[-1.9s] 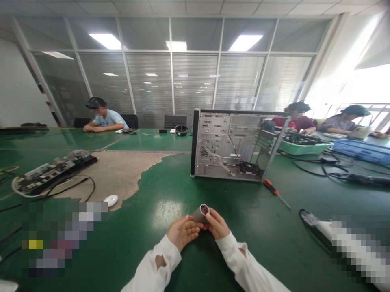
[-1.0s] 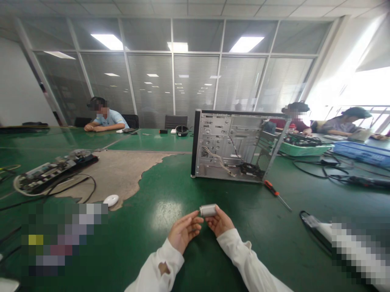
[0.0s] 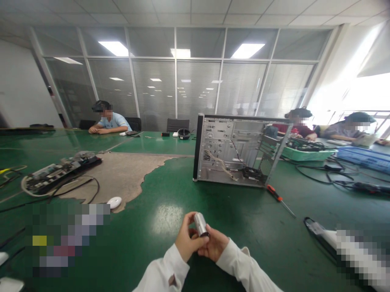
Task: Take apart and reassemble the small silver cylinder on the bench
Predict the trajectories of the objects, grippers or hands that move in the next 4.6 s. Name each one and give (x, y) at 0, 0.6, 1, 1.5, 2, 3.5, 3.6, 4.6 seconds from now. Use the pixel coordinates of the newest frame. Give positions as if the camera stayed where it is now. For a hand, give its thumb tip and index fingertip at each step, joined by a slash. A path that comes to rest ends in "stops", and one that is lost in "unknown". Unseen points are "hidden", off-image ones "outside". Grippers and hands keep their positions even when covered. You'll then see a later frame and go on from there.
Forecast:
left hand: (206, 239)/(197, 217) (203, 235)/(199, 220) (204, 236)/(194, 215) (200, 233)/(194, 215) (203, 233)/(196, 216) (198, 245)/(202, 219) (197, 243)/(201, 217) (202, 234)/(199, 215)
right hand: (206, 225)/(194, 233) (209, 223)/(202, 240) (206, 223)/(204, 217) (207, 229)/(202, 219) (206, 226)/(204, 219) (202, 236)/(205, 214) (203, 236)/(204, 214) (204, 223)/(202, 220)

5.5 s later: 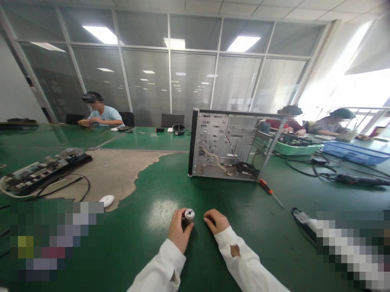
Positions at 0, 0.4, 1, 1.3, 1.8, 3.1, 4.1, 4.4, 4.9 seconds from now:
small silver cylinder: (188, 217) (188, 217) (188, 217) (188, 216) (190, 216) (191, 219) (312, 248) hidden hidden
left hand: (190, 223)/(190, 212) (190, 223)/(189, 212) (187, 227)/(189, 212) (186, 227)/(189, 211) (188, 227)/(190, 212) (185, 227)/(191, 215) (192, 231)/(200, 228) stops
right hand: (206, 218)/(204, 219) (214, 222)/(207, 214) (215, 224)/(206, 216) (214, 224)/(205, 216) (214, 221)/(206, 214) (207, 224)/(202, 210) (306, 249)/(304, 238) (323, 246)/(318, 231) (209, 228)/(201, 223)

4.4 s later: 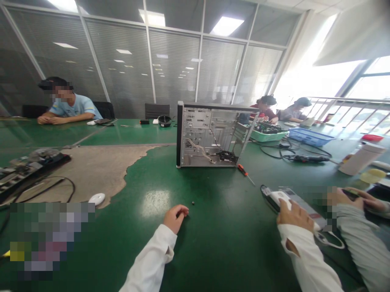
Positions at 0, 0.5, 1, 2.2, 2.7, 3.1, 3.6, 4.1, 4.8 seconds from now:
grey metal cylinder with dark base: (313, 244) (313, 244) (313, 244) hidden hidden hidden (199, 206) (184, 202) (185, 201)
left hand: (182, 215)/(188, 211) (182, 215)/(188, 212) (183, 214)/(188, 211) (182, 213)/(188, 211) (182, 214)/(188, 212) (182, 214)/(188, 212) (181, 213)/(186, 205) (182, 210)/(180, 197) (185, 209)/(181, 194)
right hand: (277, 210)/(275, 200) (197, 210)/(190, 207) (257, 206)/(253, 202) (291, 211)/(291, 209) unknown

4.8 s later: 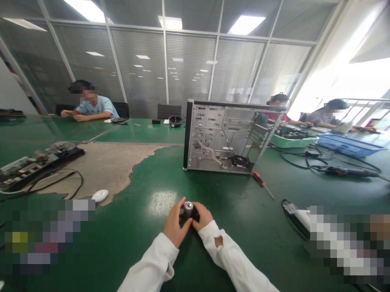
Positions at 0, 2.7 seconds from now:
right hand: (193, 221)/(189, 206) (203, 287)/(205, 269)

